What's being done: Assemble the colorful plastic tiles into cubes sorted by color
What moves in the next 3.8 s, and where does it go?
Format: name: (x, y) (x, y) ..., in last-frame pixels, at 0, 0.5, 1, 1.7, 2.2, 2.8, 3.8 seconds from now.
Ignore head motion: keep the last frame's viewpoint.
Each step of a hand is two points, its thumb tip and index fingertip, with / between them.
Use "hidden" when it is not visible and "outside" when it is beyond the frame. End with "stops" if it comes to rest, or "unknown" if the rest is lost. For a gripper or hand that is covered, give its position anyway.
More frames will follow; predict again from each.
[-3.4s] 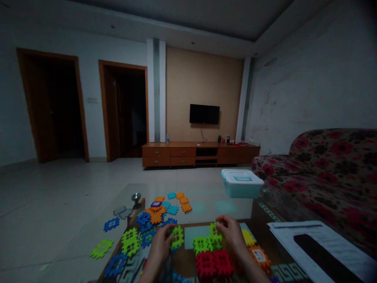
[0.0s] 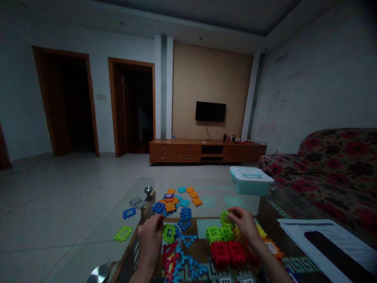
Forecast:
lime green plastic tile: (226, 218) (229, 224) (228, 226) (227, 231) (227, 231) (227, 231) hidden
lime green plastic tile: (169, 233) (209, 224) (214, 228) (214, 230) (214, 230) (214, 230) hidden
lime green plastic tile: hidden (172, 231) (172, 231) (172, 231) (171, 234) (171, 224) (228, 226)
lime green plastic tile: (123, 233) (123, 233) (123, 233) (123, 233) (127, 241) (133, 251) (213, 226)
left hand: (162, 223)/(166, 221) (204, 217)/(202, 214) (208, 219)/(208, 213) (181, 221)/(183, 213) (128, 245)/(132, 239) (124, 255)/(128, 249) (209, 222)/(211, 218)
right hand: (227, 213)/(226, 213) (234, 216)/(228, 216) (232, 217)/(226, 217) (229, 220)/(224, 221) (178, 243)/(174, 234) (178, 224)/(175, 228) (233, 222)/(230, 220)

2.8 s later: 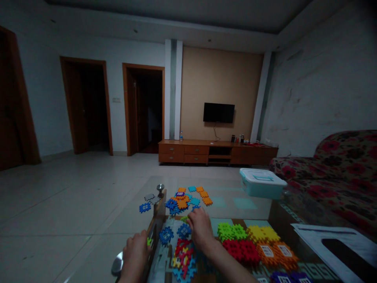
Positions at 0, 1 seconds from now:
lime green plastic tile: (185, 219) (240, 226)
lime green plastic tile: (150, 242) (224, 224)
left hand: (143, 244)/(146, 240) (221, 220)/(223, 216)
right hand: (191, 220)/(188, 223) (245, 222)/(241, 220)

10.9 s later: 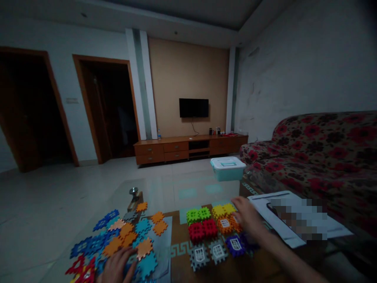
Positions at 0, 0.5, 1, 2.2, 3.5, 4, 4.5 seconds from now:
orange plastic tile: (160, 227) (160, 227) (160, 227) (162, 234) (174, 227) (177, 222) (178, 223)
orange plastic tile: (144, 248) (144, 248) (144, 248) (141, 248) (161, 232) (162, 223) (160, 225)

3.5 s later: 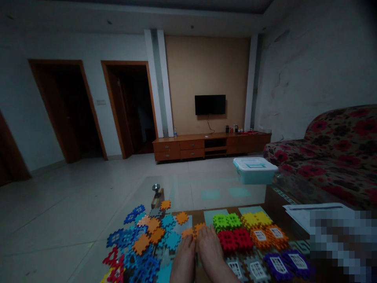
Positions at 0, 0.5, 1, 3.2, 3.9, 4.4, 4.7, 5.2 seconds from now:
orange plastic tile: (188, 234) (187, 224) (186, 226) (186, 236) (186, 236) hidden hidden hidden
orange plastic tile: (157, 234) (157, 234) (157, 234) (156, 233) (180, 225) (189, 231) stops
left hand: (190, 251)/(195, 240) (187, 233)/(192, 228) (185, 240)/(194, 239) (149, 243)/(152, 235) (174, 235)/(179, 226) (182, 241)/(188, 228) (183, 243)/(187, 228) (185, 242)/(188, 223)
right hand: (204, 238)/(199, 233) (202, 235)/(197, 226) (204, 238)/(196, 230) (188, 226)/(181, 219) (212, 236)/(196, 218) (208, 236)/(194, 221) (207, 239)/(193, 222) (196, 241)/(187, 224)

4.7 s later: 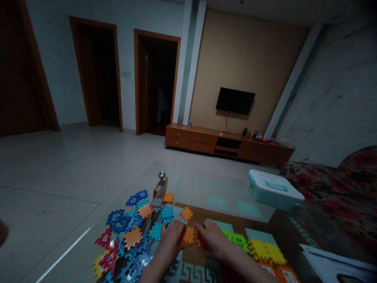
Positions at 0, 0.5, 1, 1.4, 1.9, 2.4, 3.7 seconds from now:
orange plastic tile: (187, 213) (187, 213) (187, 213) (190, 212) (193, 212) (199, 238) hidden
orange plastic tile: (145, 211) (145, 211) (145, 211) (145, 208) (166, 221) (191, 236) hidden
left hand: (181, 246)/(187, 231) (183, 246)/(189, 226) (186, 245)/(187, 220) (147, 218)/(151, 207) (149, 211)/(152, 204) (187, 236)/(195, 211) (129, 250)/(144, 235)
right hand: (207, 251)/(194, 226) (194, 250)/(188, 227) (189, 241)/(184, 224) (183, 219)/(182, 211) (193, 222)/(190, 201) (205, 250)/(194, 221) unknown

